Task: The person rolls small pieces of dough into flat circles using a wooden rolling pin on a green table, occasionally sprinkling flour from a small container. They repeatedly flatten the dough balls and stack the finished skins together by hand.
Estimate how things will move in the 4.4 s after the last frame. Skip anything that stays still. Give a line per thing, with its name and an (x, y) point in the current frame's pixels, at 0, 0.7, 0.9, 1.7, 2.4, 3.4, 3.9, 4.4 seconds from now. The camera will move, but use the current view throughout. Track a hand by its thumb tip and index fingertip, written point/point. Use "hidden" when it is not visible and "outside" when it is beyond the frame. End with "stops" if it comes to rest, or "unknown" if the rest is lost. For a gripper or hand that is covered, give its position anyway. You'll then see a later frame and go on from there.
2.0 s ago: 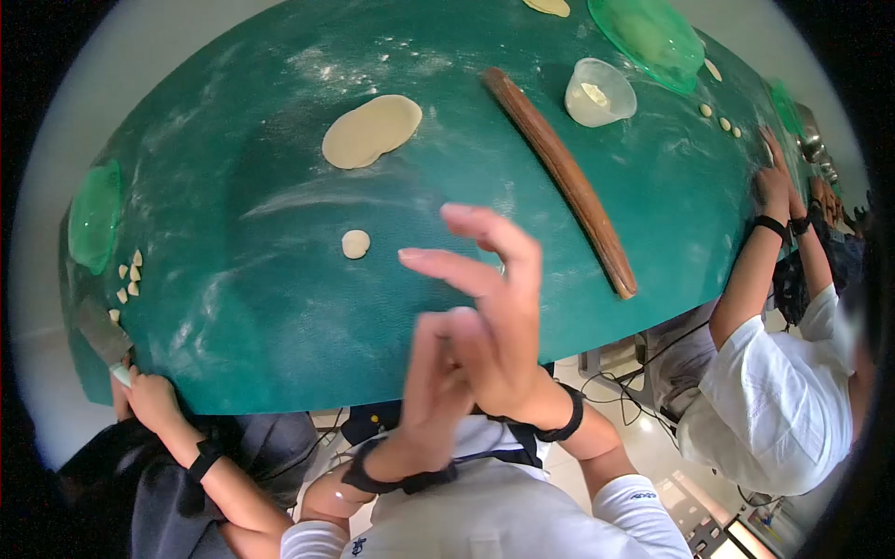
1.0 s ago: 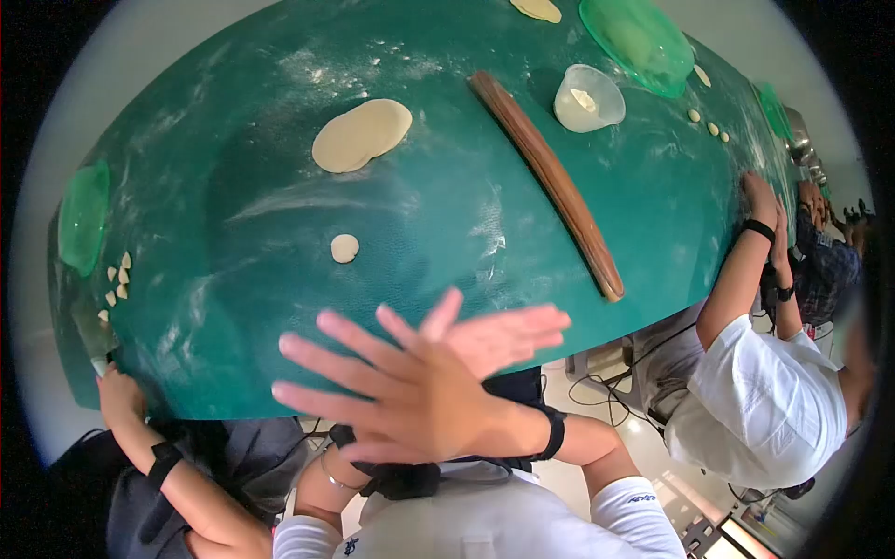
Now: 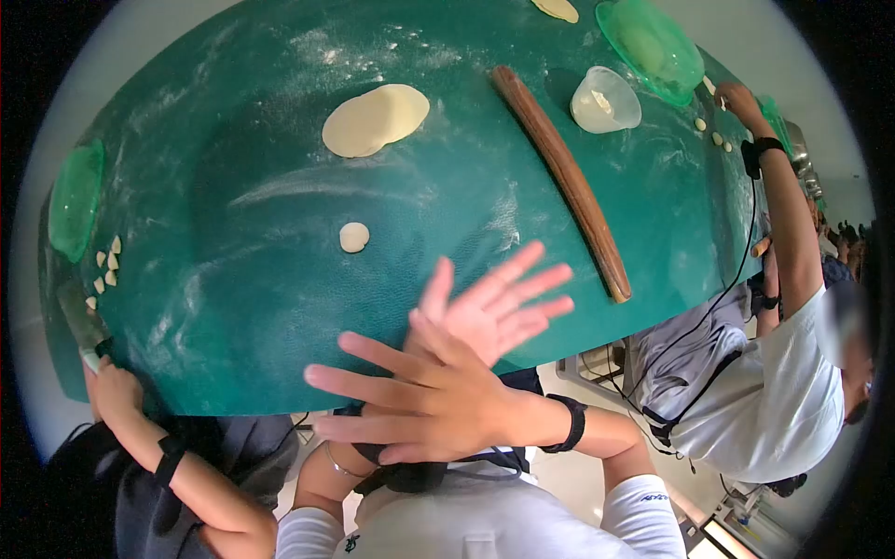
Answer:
small piece of dough: (354, 236) (354, 236) (354, 236) (354, 236) (354, 236) (354, 236) (277, 243) (277, 243)
left hand: (437, 245)/(537, 251) (444, 254)/(527, 254) (506, 296)/(552, 261) (489, 332)/(483, 300) (482, 328)/(467, 292) (362, 274)/(353, 222) (289, 258)/(276, 229) (456, 337)/(472, 290)
right hand: (382, 457)/(312, 424) (431, 385)/(399, 327) (440, 333)/(415, 247) (504, 268)/(509, 197) (411, 262)/(417, 190) (494, 238)/(495, 182) (568, 307)/(574, 251) outside

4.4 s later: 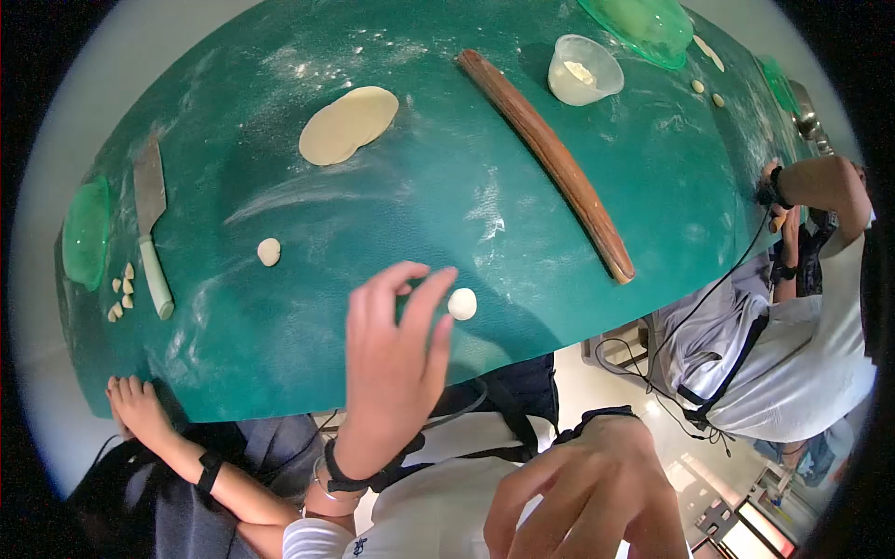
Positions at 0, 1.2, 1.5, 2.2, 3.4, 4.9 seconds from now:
wooden rolling pin: (555, 157) (555, 157) (560, 148) (458, 314) (458, 335) (504, 355)
left hand: (442, 324)/(450, 274) (466, 315)/(447, 285) (452, 292)/(426, 250) (366, 326)/(318, 269) (381, 355)/(364, 299) (478, 316)/(468, 294)
right hand: outside (580, 207)/(592, 150) (571, 201)/(586, 163) (502, 332)/(476, 283) (511, 341)/(500, 303) (561, 340)/(551, 322)

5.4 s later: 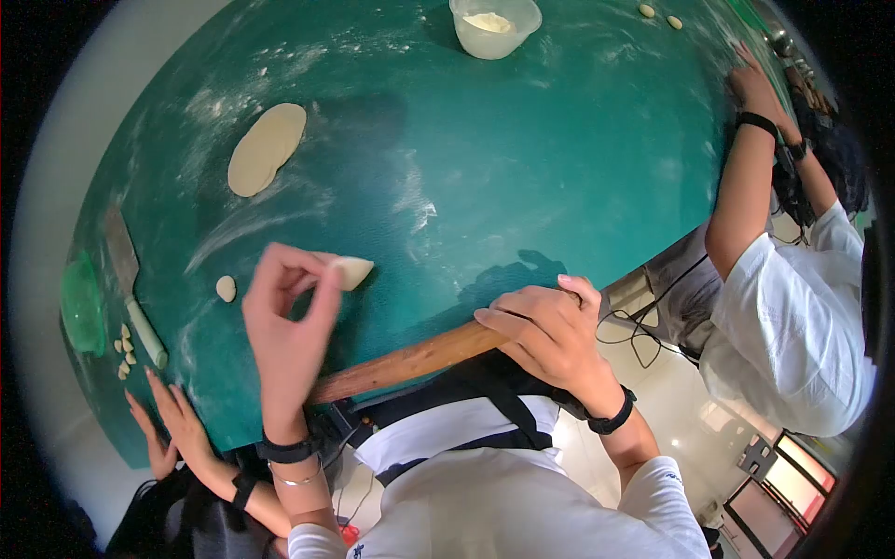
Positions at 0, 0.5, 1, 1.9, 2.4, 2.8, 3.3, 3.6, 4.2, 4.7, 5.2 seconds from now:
wooden rolling pin: (441, 349) (491, 143) (450, 92) (434, 104) stops
small piece of dough: (347, 271) (232, 269) (236, 268) (247, 277) (242, 279) (240, 278) (238, 281) (236, 281) (240, 275) (239, 267) (236, 267)
clear plastic flour cup: (494, 22) (494, 22) (494, 22) (494, 22) (494, 22) (493, 21) (487, 27) (484, 38) (493, 61) stops
left hand: (332, 269)/(323, 272) (207, 276)/(212, 247) (212, 281)/(219, 252) (226, 282)/(235, 261) (221, 280)/(227, 265) (221, 280)/(225, 266) (219, 281)/(222, 270) (218, 280)/(221, 272) (217, 276)/(231, 247) (212, 277)/(229, 244) (210, 288)/(224, 246)
right hand: (504, 328)/(482, 314) (569, 211)/(589, 177) (523, 155)/(528, 104) (440, 17)/(486, 29) (433, 26)/(476, 37) (448, 53)/(479, 37) (426, 18)/(491, 45) outside/(488, 31) outside (325, 228)/(310, 218) (323, 295)/(280, 226)

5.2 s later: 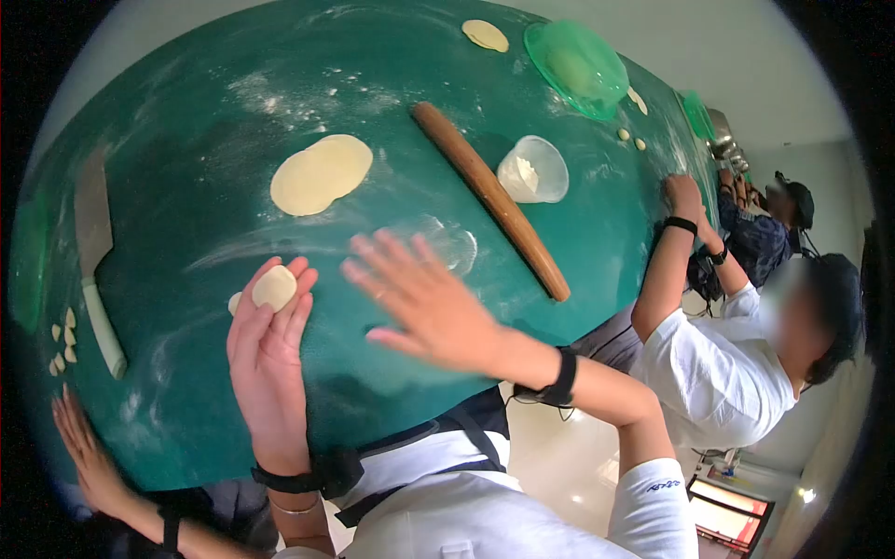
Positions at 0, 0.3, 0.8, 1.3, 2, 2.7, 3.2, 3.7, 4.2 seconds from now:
wooden rolling pin: (494, 196) (494, 196) (494, 196) (500, 200) (449, 204) (427, 239) (401, 366) (374, 352) (370, 349)
small piece of dough: (274, 288) (275, 288) (261, 282) (263, 284) (409, 321) (372, 352) (374, 344) stops
left hand: (263, 305)/(273, 262) (264, 307)/(270, 261) (257, 309)/(254, 254) (256, 305)/(261, 255) (429, 366)/(417, 292) (411, 389)/(383, 330) (348, 391)/(301, 345) (326, 352)/(284, 293) (323, 354)/(286, 292)
right hand: (372, 335)/(350, 261) (412, 364)/(391, 296) (344, 392)/(312, 325) (535, 271)/(548, 243) (509, 277)/(529, 246) (504, 298)/(517, 270) (466, 355)/(448, 326) (412, 348)/(386, 285) (405, 334)/(382, 272)

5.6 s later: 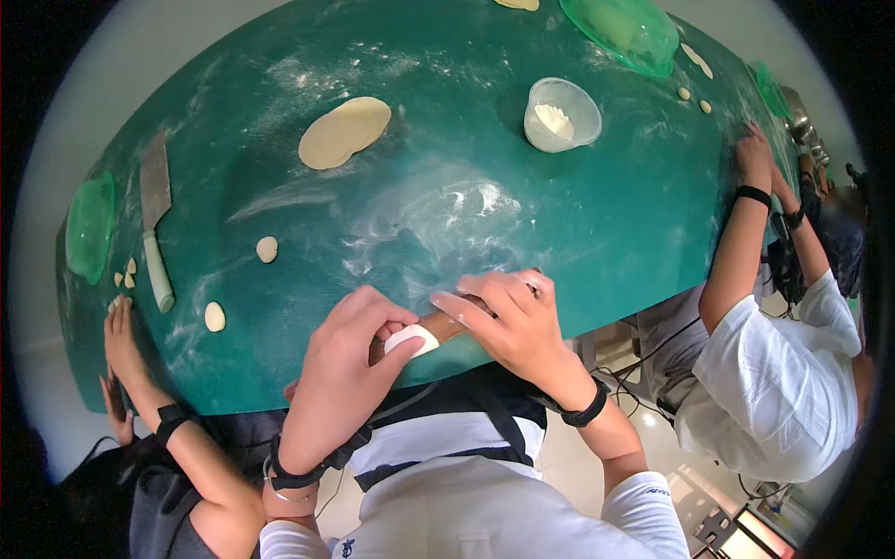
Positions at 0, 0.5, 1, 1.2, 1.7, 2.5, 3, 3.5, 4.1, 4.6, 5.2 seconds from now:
wooden rolling pin: (427, 331) (429, 331) (433, 328) (430, 329) (407, 234) (425, 194) (431, 189) (425, 316) (406, 262) (429, 308) (443, 324)
small piece of dough: (411, 340) (414, 345) (417, 348) (427, 352) (409, 310) (405, 257) (426, 282) (425, 274) stops
left hand: (416, 345)/(409, 326) (410, 353)/(398, 334) (412, 359)/(404, 344) (409, 372)/(408, 360) (385, 325)/(364, 308) (431, 335)/(409, 256) (420, 335)/(414, 284) (381, 332)/(333, 268) (343, 244)/(307, 182) (382, 326)/(354, 262) (427, 276)/(418, 247)
right hand: (469, 317)/(443, 296) (468, 317)/(442, 293) (467, 317)/(445, 293) (468, 315)/(445, 290) (493, 275)/(495, 232) (505, 256)/(520, 216) (508, 250)/(522, 212) (491, 320)/(470, 271) (443, 213)/(437, 155) (479, 314)/(476, 261) (490, 320)/(481, 305)

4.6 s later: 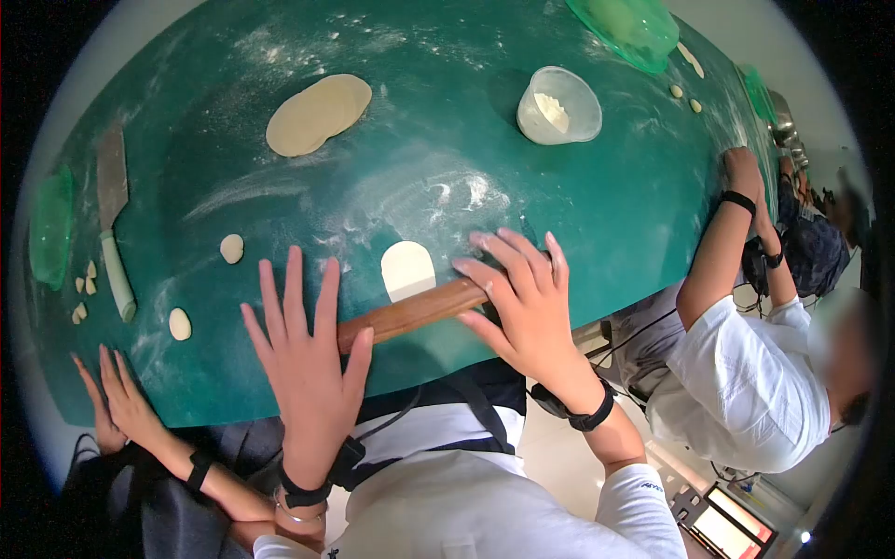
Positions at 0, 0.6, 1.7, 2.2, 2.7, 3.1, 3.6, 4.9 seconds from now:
wooden rolling pin: (413, 312) (426, 327) (419, 326) (377, 283) (350, 248) (355, 253) (368, 288) (375, 304)
small piece of dough: (408, 273) (413, 276) (370, 268) (367, 261) stops
left hand: (362, 331)/(329, 263) (410, 279)/(402, 248) (349, 261)/(334, 235) (320, 318)/(277, 254) (313, 263)/(255, 199) (316, 274)/(263, 208) (344, 337)/(275, 274) (338, 343)/(297, 280)
right hand: (464, 315)/(462, 261) (475, 321)/(467, 309) (477, 320)/(468, 300) (446, 292)/(442, 246) (411, 237)/(396, 162) (415, 246)/(397, 170) (438, 313)/(418, 240) (466, 295)/(424, 266)

